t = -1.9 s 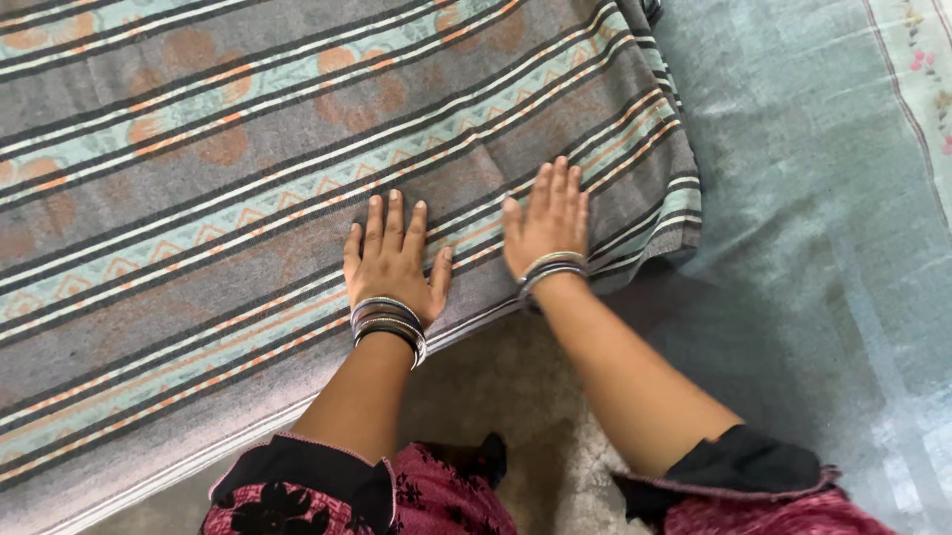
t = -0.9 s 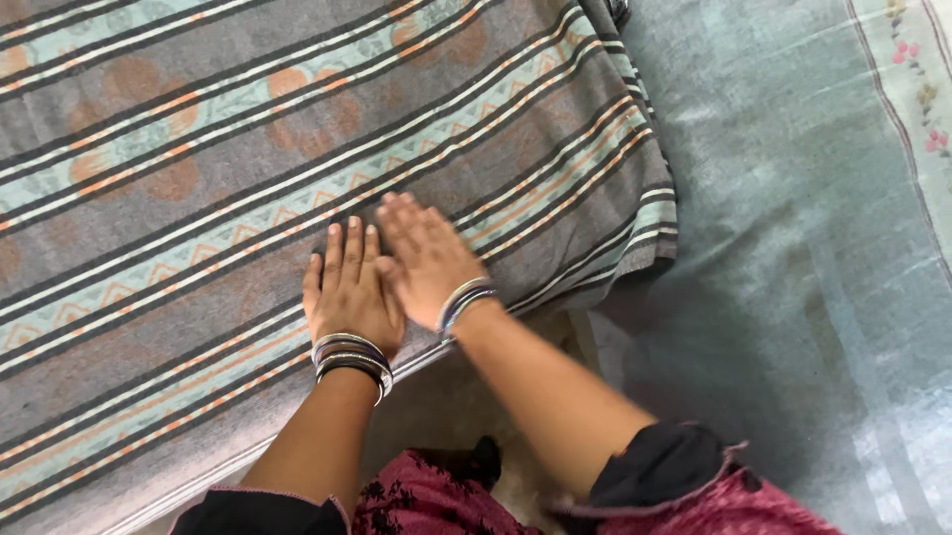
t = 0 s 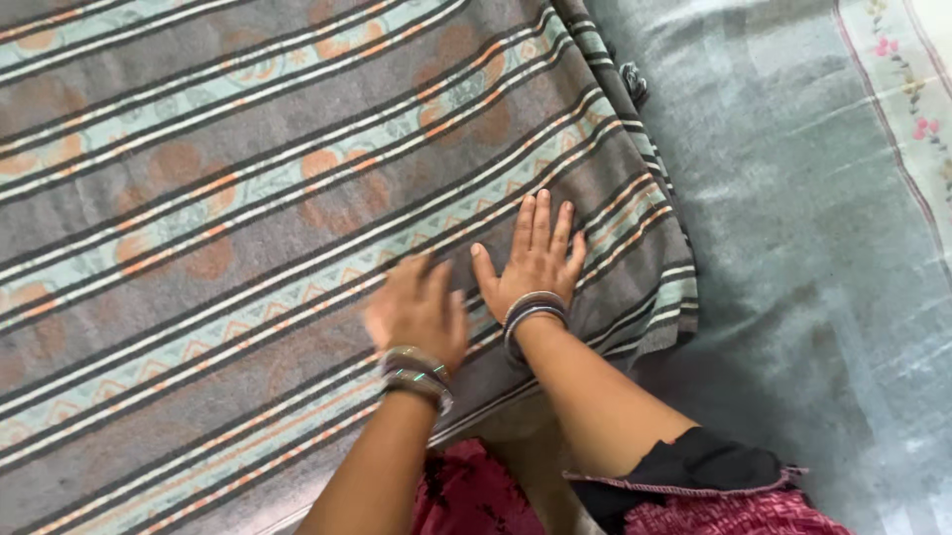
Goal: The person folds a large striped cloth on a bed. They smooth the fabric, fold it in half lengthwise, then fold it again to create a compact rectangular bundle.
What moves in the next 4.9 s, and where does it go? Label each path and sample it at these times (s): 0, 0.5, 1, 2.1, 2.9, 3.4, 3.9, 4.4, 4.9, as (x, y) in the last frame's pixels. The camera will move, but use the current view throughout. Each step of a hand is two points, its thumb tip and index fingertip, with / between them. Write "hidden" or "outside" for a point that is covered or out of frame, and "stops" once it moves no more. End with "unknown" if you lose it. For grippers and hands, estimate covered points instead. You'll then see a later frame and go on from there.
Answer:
grey striped cloth: (305, 238) (327, 83) (483, 20) (696, 17) (632, 1) outside outside (649, 6) (607, 169)
left hand: (463, 296)/(448, 260) (550, 270)/(530, 213) (561, 226)/(548, 174) (583, 190)/(612, 130) (568, 150)/(574, 105) (556, 138)/(575, 94) (595, 158)/(578, 83) (602, 197)/(584, 156) (644, 287)/(633, 233)
right hand: (481, 248)/(533, 195) (565, 229)/(593, 181) (573, 211)/(626, 173) (605, 176)/(626, 116) (575, 153)/(588, 133) (561, 154)/(567, 136) (588, 218)/(623, 146) (594, 223)/(606, 154) (632, 340)/(637, 243)

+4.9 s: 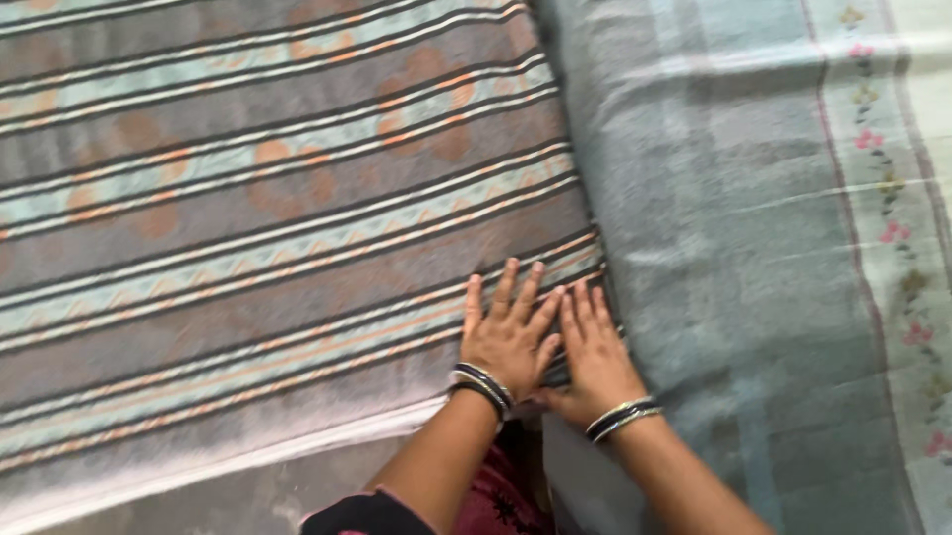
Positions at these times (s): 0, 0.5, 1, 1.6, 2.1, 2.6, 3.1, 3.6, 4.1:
grey striped cloth: (268, 215) (158, 377) (215, 423) (266, 375) outside outside outside hidden hidden
pink basket with folded floral blanket: hidden hidden (303, 420) (303, 420) (303, 420) (303, 420) (303, 420) (307, 373) (309, 374)
left hand: (558, 337)/(557, 280) (535, 338)/(558, 291) (539, 351)/(547, 303) (470, 528)/(451, 470) outside outside (313, 473)/(283, 432) (314, 393)/(299, 365) (326, 385)/(313, 357)
right hand: (540, 387)/(566, 290) (580, 328)/(566, 283) (578, 315)/(570, 274) (577, 310)/(580, 250) (427, 507)/(421, 438) outside/(288, 514) (330, 466)/(320, 423) (335, 397)/(318, 379) (334, 386)/(325, 379)

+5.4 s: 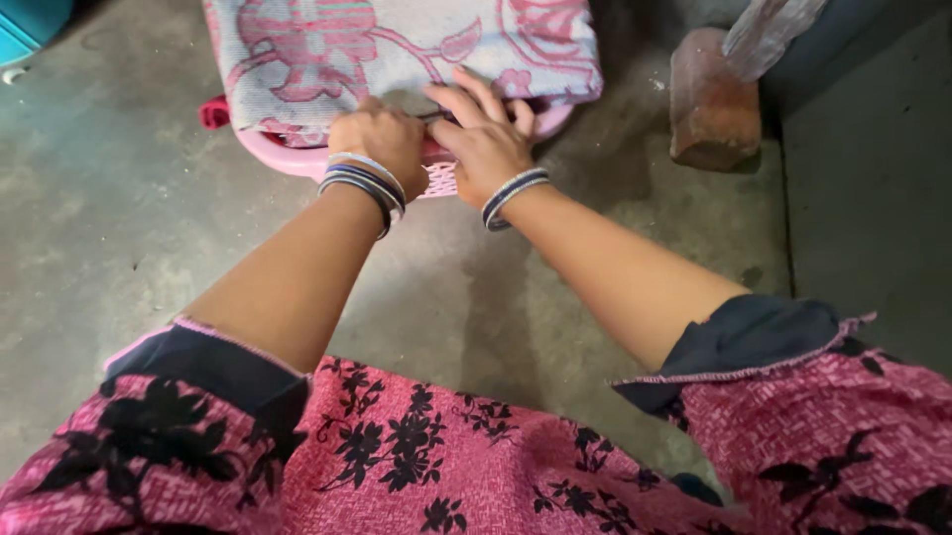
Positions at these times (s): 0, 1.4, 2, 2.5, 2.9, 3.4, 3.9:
pink basket with folded floral blanket: (405, 77) (409, 19) outside outside outside (453, 20) (452, 8)
dark red cloth: (214, 113) (266, 74) (266, 56) (278, 76) (299, 98) (310, 102) (301, 101)
left hand: (410, 162)/(407, 139) (441, 94)/(432, 54) (445, 88)/(440, 59) (439, 74)/(428, 61) (434, 78)/(422, 48) (435, 88)/(409, 37) (456, 83)/(418, 43)
right hand: (471, 158)/(440, 142) (446, 85)/(462, 72) (446, 96)/(461, 79) (446, 104)/(452, 68) (442, 97)/(436, 56) (428, 82)/(430, 54) (469, 88)/(444, 43)

